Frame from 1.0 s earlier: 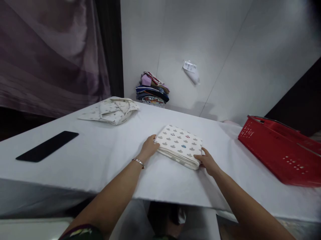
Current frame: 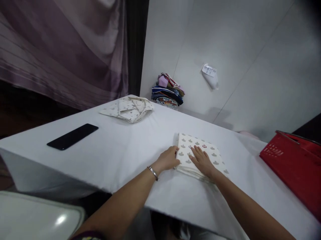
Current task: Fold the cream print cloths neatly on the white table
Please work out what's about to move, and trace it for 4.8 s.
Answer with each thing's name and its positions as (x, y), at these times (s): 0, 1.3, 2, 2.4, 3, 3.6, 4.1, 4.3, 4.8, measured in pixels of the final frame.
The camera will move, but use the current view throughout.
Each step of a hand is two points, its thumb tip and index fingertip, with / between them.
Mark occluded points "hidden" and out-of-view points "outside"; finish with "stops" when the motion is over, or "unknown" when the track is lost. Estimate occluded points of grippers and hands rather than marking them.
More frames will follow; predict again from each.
left hand: (178, 162)/(179, 151) (178, 154)/(178, 154) (175, 156)/(175, 158) (177, 148)/(176, 150) (180, 154)/(177, 154) (187, 146)/(186, 144) (188, 148)/(184, 140) stops
right hand: (191, 157)/(191, 149) (185, 141)/(182, 137) (182, 142)/(181, 139) (179, 142)/(180, 139) (183, 146)/(183, 140) (222, 151)/(219, 149) (216, 152)/(215, 153) (216, 149)/(214, 152) (215, 149)/(214, 151)

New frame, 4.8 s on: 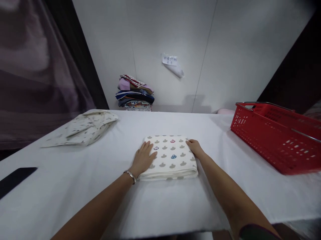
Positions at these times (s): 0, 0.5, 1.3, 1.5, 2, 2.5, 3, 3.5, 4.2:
left hand: (155, 152)/(153, 145) (156, 153)/(154, 145) (156, 153)/(154, 145) (156, 153)/(154, 145) (160, 160)/(159, 150) (159, 164)/(159, 153) (160, 164)/(159, 154) (160, 165)/(159, 155) (151, 160)/(148, 151)
right hand: (186, 142)/(186, 144) (183, 140)/(185, 139) (186, 155)/(191, 147) (178, 163)/(180, 152) (175, 165)/(177, 154) (168, 152)/(170, 142) (166, 143)/(170, 136) (154, 146)/(157, 137) (150, 148)/(152, 141)

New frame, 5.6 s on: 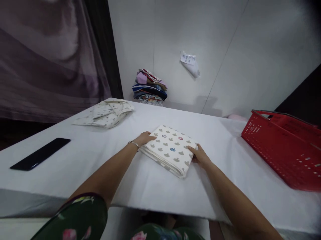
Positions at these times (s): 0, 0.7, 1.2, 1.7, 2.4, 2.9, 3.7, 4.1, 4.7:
left hand: (157, 136)/(152, 132) (145, 143)/(142, 141) (142, 143)/(142, 142) (143, 148)/(146, 144) (160, 150)/(161, 142) (158, 157)/(160, 150) (159, 157)/(161, 156) (159, 156)/(160, 158) (157, 158)/(159, 158)

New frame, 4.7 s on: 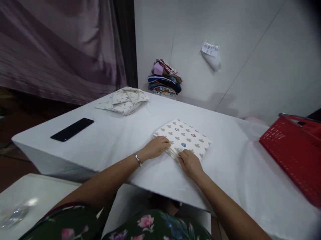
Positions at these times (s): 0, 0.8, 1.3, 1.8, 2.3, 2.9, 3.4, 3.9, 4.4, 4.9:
left hand: (168, 148)/(170, 148) (166, 146)/(168, 147) (174, 141)/(174, 135) (169, 137)/(171, 131) (169, 134)/(168, 127) (169, 134)/(168, 127) (170, 136)/(164, 130) (170, 123)/(169, 116) (170, 151)/(170, 143) (169, 156)/(171, 153)
right hand: (179, 157)/(179, 158) (181, 156)/(179, 158) (180, 159)/(178, 162) (166, 165)/(169, 146) (178, 139)/(180, 130) (194, 135)/(197, 131) (197, 139)/(202, 139) (196, 139)/(198, 141) (201, 140)/(201, 139) (201, 145)/(203, 140)

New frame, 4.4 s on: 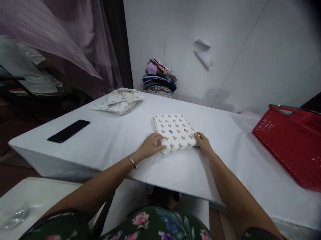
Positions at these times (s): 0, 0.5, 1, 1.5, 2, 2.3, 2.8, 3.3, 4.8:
left hand: (165, 146)/(165, 138) (165, 150)/(166, 148) (159, 148)/(160, 147) (160, 151)/(161, 151) (161, 155)/(162, 155) (158, 149)/(159, 152) (164, 134)/(158, 141) (162, 134)/(158, 138) (159, 119)/(156, 121)
right hand: (195, 134)/(195, 133) (196, 139)/(198, 134) (180, 146)/(178, 140) (167, 151)/(163, 145) (167, 150)/(163, 146) (167, 151)/(163, 147) (167, 152)/(163, 147) stops

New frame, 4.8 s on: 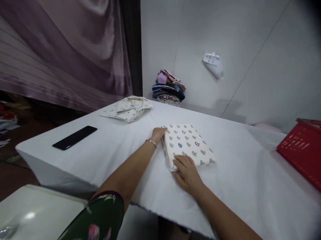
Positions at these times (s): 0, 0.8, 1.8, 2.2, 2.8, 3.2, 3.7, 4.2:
cream cloth with boat print: (188, 144) (187, 145) (188, 145) (186, 145) (183, 145) (186, 145) (182, 145) (180, 145)
left hand: (167, 129)/(165, 131) (167, 129)/(163, 132) (171, 144)/(166, 148) (169, 145)/(166, 148) (168, 145)/(165, 143) (167, 147)/(166, 147) stops
right hand: (176, 172)/(172, 162) (176, 172)/(172, 162) (176, 172)/(172, 162) (184, 166)/(181, 158) (192, 149)/(189, 146) (170, 138)/(167, 134) (169, 135)/(168, 130) (172, 131)/(172, 126)

